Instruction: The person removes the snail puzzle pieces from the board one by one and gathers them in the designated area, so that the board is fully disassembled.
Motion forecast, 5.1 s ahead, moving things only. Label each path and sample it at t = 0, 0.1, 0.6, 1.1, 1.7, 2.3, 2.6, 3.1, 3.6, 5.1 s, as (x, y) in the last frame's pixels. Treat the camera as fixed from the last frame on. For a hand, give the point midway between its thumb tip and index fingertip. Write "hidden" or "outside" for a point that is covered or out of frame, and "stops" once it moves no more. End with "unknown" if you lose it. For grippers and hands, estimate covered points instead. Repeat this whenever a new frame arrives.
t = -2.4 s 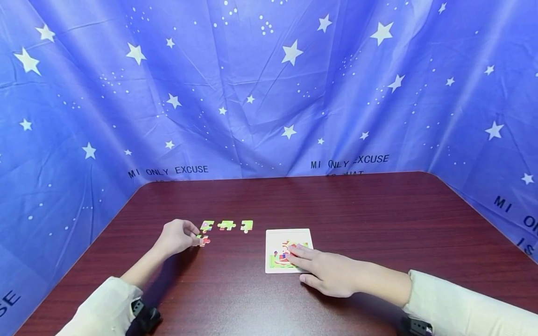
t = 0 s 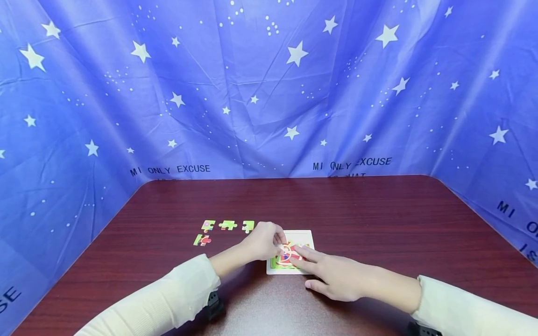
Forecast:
orange and red center puzzle piece: (288, 249) (288, 249) (289, 249) (290, 248) (278, 238) (252, 240) (240, 241) (228, 243) (224, 242) hidden
left hand: (286, 251) (286, 251) (287, 251) (292, 247) (279, 236) (252, 234) (240, 236) (228, 238) (225, 239) (269, 246)

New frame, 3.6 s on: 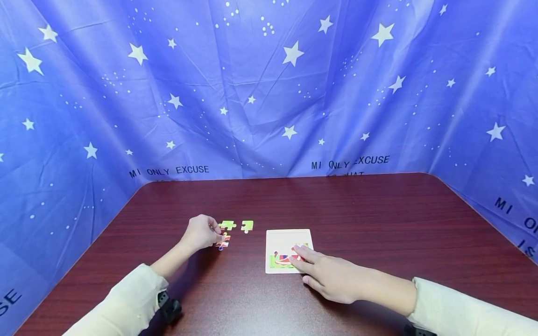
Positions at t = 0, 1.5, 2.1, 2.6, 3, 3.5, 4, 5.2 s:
pale pink and green edge puzzle piece: (303, 246) (303, 246) (303, 246) (303, 246) (303, 246) (302, 248) (299, 240) (245, 243)
left hand: (224, 239) (267, 245) (286, 260) (284, 259) (296, 252) (302, 248) (298, 239) (244, 242)

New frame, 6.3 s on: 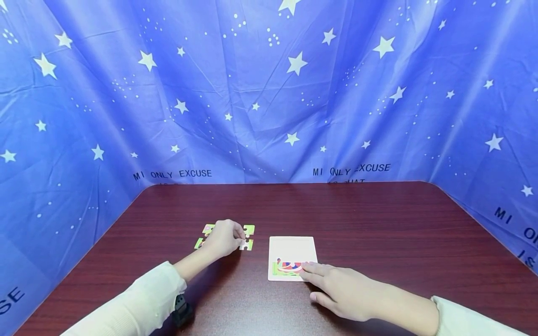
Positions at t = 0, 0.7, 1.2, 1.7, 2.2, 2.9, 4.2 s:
green corner puzzle piece: (278, 269) (278, 269) (276, 266) (274, 264) (277, 261) (275, 259) (257, 258)
left hand: (246, 243) (284, 266) (283, 267) (281, 267) (282, 264) (282, 262) (260, 254)
right hand: (308, 286) (307, 286) (308, 285) (297, 283) unknown

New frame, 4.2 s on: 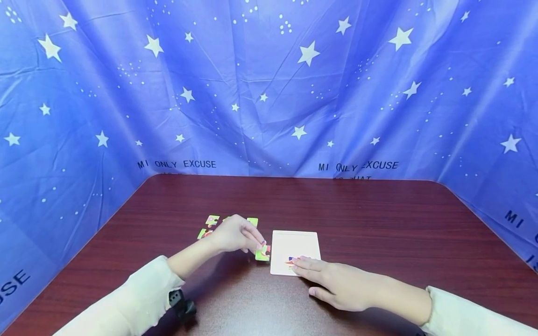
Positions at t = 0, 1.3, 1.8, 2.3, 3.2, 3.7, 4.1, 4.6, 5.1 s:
green corner puzzle piece: (262, 253) (196, 251) stops
left hand: (265, 249) (200, 249) (201, 251) (202, 249) (279, 256) (295, 264) stops

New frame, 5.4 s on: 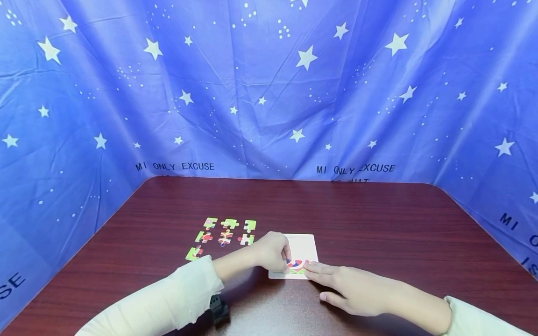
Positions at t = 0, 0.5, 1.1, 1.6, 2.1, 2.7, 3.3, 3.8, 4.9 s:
red, blue and green edge puzzle piece: (294, 266) (295, 265) (278, 260) (256, 257) (232, 258) (223, 256) (219, 257) stops
left hand: (290, 269) (293, 268) (276, 257) (254, 252) (231, 254) (221, 255) (218, 256) (218, 255) (285, 259)

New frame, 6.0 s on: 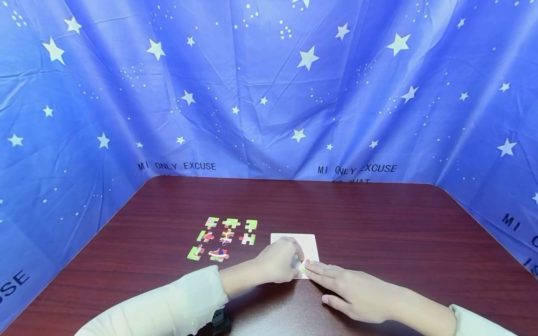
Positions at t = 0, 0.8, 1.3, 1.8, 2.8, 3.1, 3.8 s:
green and pink corner puzzle piece: (306, 267) (307, 267) (309, 265) (309, 263) (279, 255) (267, 252) (247, 262)
left hand: (305, 272) (305, 271) (307, 268) (309, 265) (283, 250) (271, 247) (251, 258)
right hand: (317, 287) (323, 291) (323, 290) (323, 291) (305, 276) (299, 270) (300, 268)

